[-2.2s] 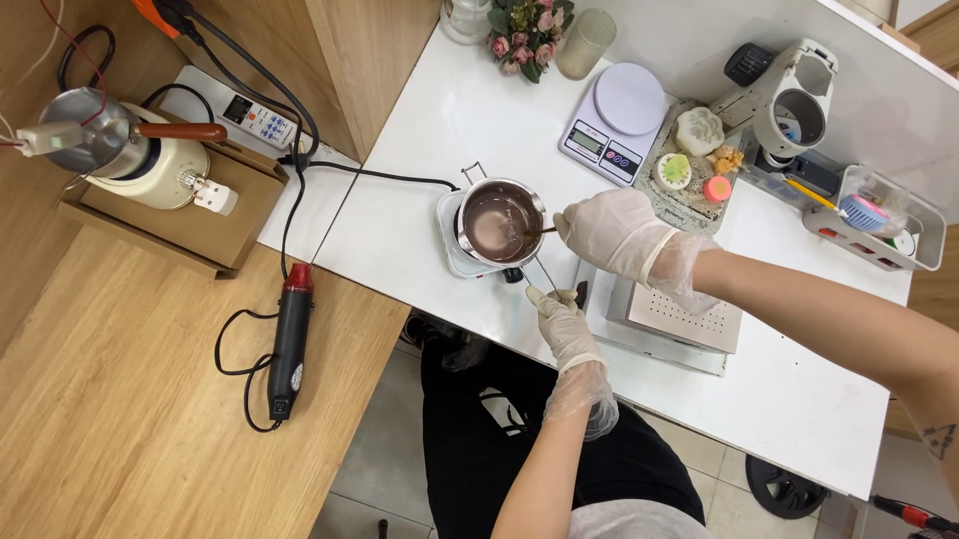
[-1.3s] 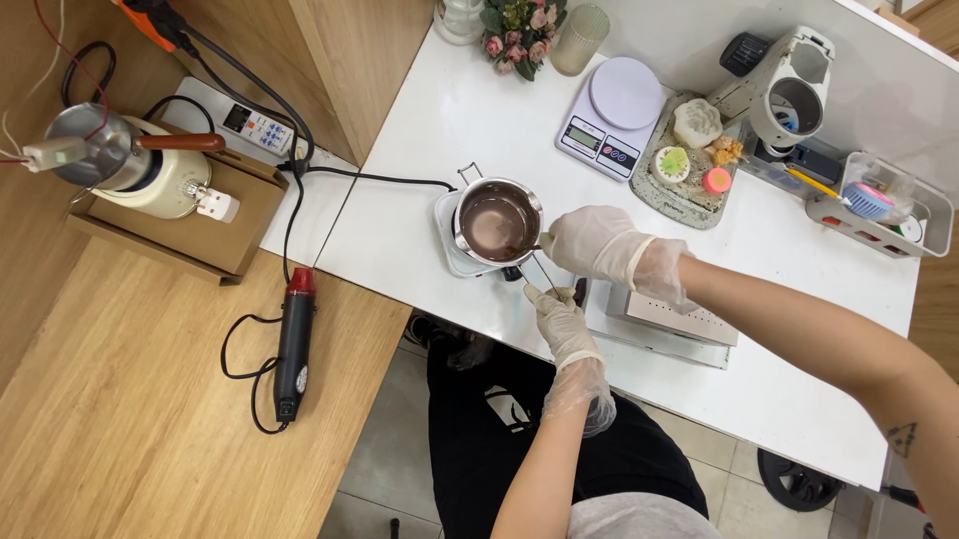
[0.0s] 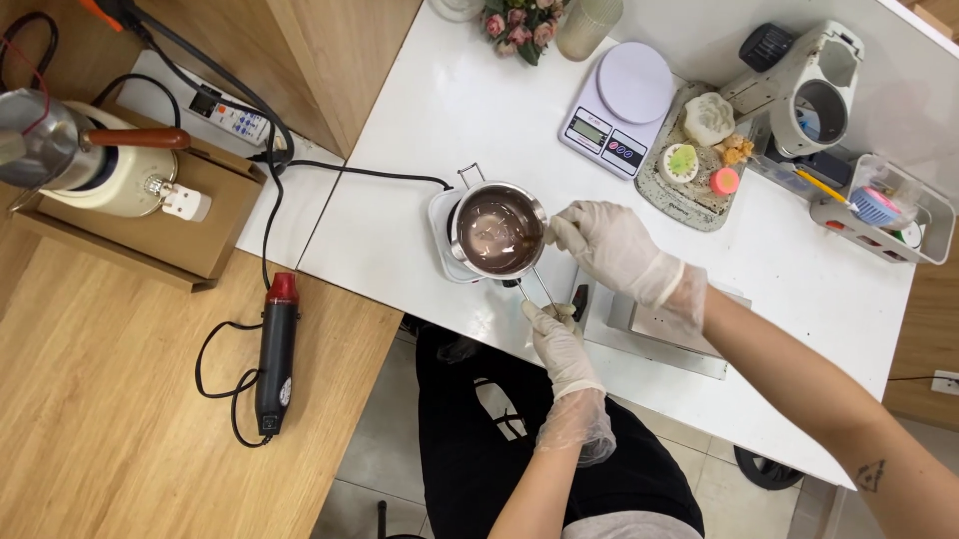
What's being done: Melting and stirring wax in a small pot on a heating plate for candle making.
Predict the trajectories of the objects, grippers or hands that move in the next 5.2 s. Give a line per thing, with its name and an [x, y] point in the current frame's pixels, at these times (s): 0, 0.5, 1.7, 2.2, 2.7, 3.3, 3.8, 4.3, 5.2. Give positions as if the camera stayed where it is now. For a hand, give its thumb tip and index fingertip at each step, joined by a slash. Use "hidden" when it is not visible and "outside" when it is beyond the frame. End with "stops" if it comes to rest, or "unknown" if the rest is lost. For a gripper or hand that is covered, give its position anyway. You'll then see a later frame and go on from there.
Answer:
small steel melting pot with wire handle: [499, 231] [500, 231] [501, 234] [502, 235] [505, 236] [509, 234] [512, 240] [505, 234] [495, 250]
left hand: [526, 303]/[568, 314] [527, 303]/[572, 313] [533, 303]/[577, 314] [534, 306]/[577, 314] [536, 306]/[580, 316] [540, 305]/[579, 315] [543, 309]/[580, 315] [537, 304]/[575, 311] [512, 322]/[541, 322]

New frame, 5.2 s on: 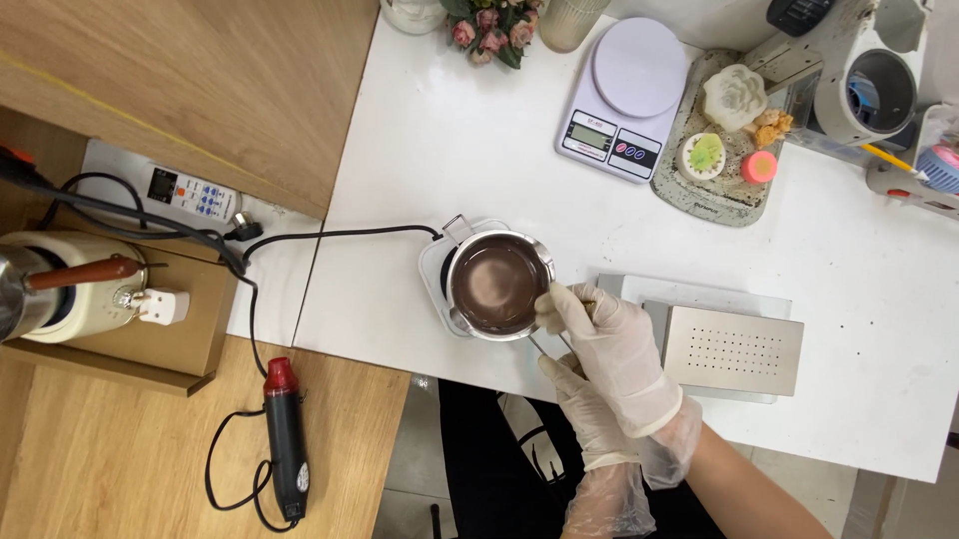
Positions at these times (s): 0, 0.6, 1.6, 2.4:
thin gold stirring spoon: [538, 314] [533, 313] [527, 326] [543, 280]
left hand: [526, 365]/[560, 357] [508, 366]/[541, 357] [531, 360]/[575, 351] [529, 365]/[576, 367]
right hand: [552, 301]/[544, 305] [555, 310]/[553, 319] [559, 328]/[557, 342] [573, 301]/[566, 306]

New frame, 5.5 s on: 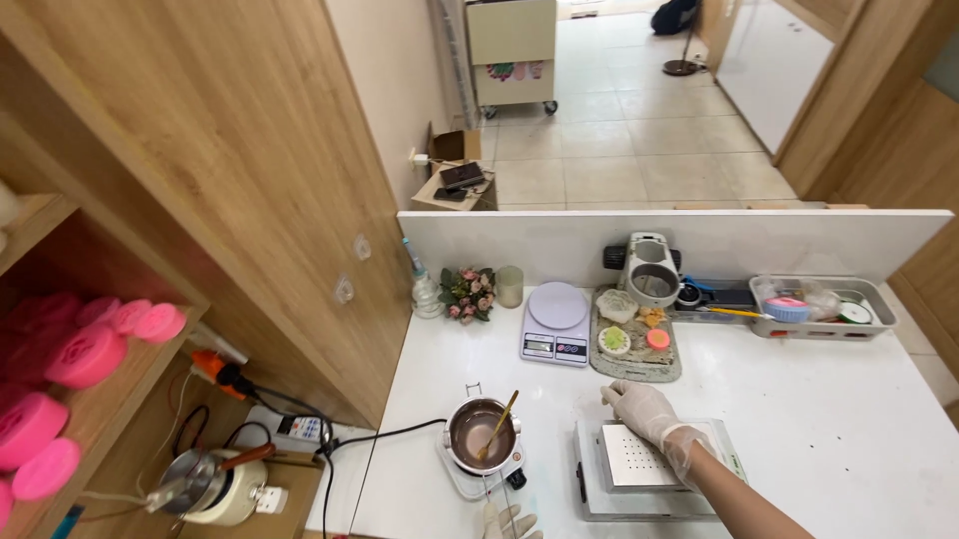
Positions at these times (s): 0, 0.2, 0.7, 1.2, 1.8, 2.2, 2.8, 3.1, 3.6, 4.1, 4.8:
left hand: [487, 505]/[519, 509] [484, 495]/[518, 499] [479, 497]/[513, 497] [474, 501]/[505, 501] [473, 504]/[503, 501] [477, 502]/[506, 501] [486, 505]/[505, 513] [478, 508]/[499, 513] [461, 515]/[484, 520] [460, 528]/[478, 527] outside

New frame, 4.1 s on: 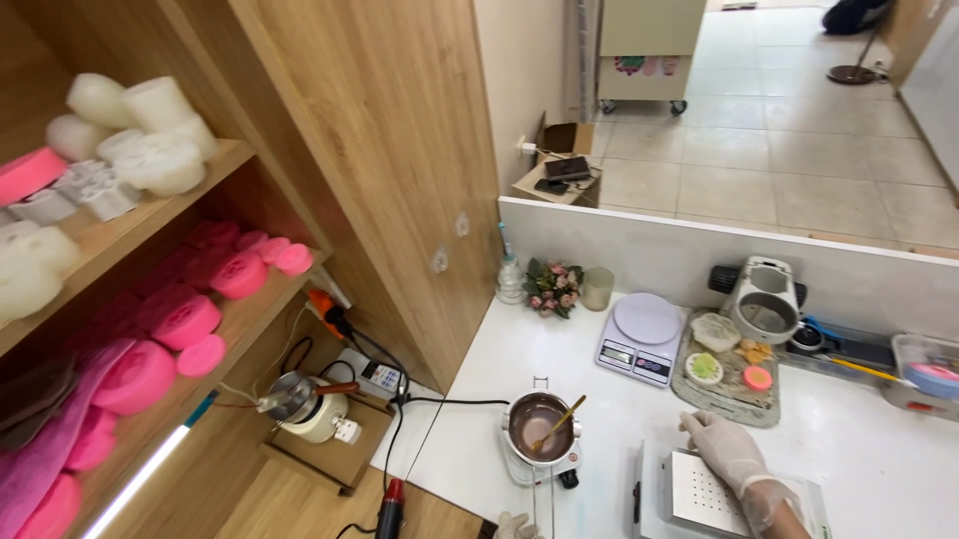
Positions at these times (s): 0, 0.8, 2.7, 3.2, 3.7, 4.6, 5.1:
left hand: [500, 504]/[517, 509] outside/[433, 521] unknown
right hand: [684, 415]/[684, 429] [688, 415]/[690, 427] [682, 383]/[675, 392] [673, 372]/[669, 389] [654, 415]/[654, 430] [684, 351]/[679, 358] unknown

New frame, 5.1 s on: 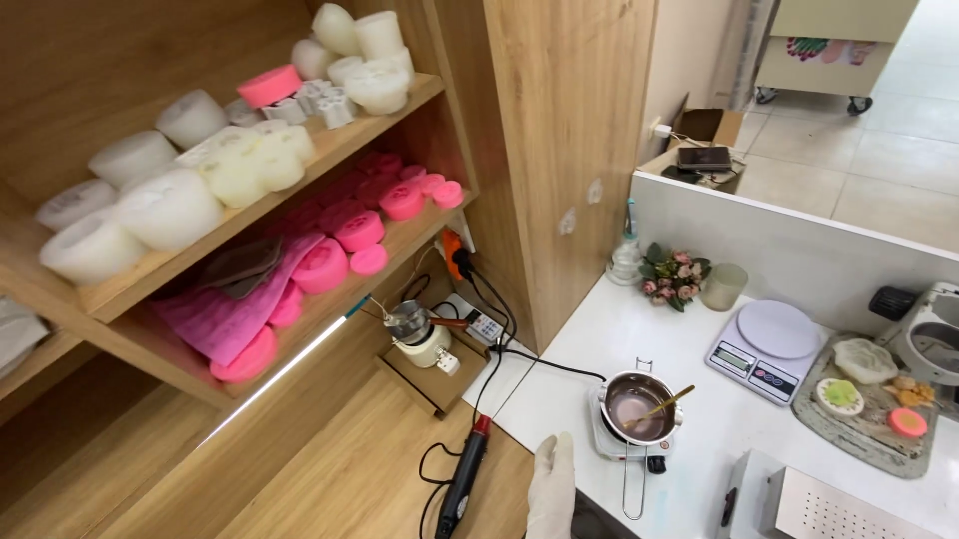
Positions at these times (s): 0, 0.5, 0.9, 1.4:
left hand: [566, 438]/[555, 437] [694, 408]/[725, 386] [671, 407]/[681, 395] [517, 421]/[538, 392]

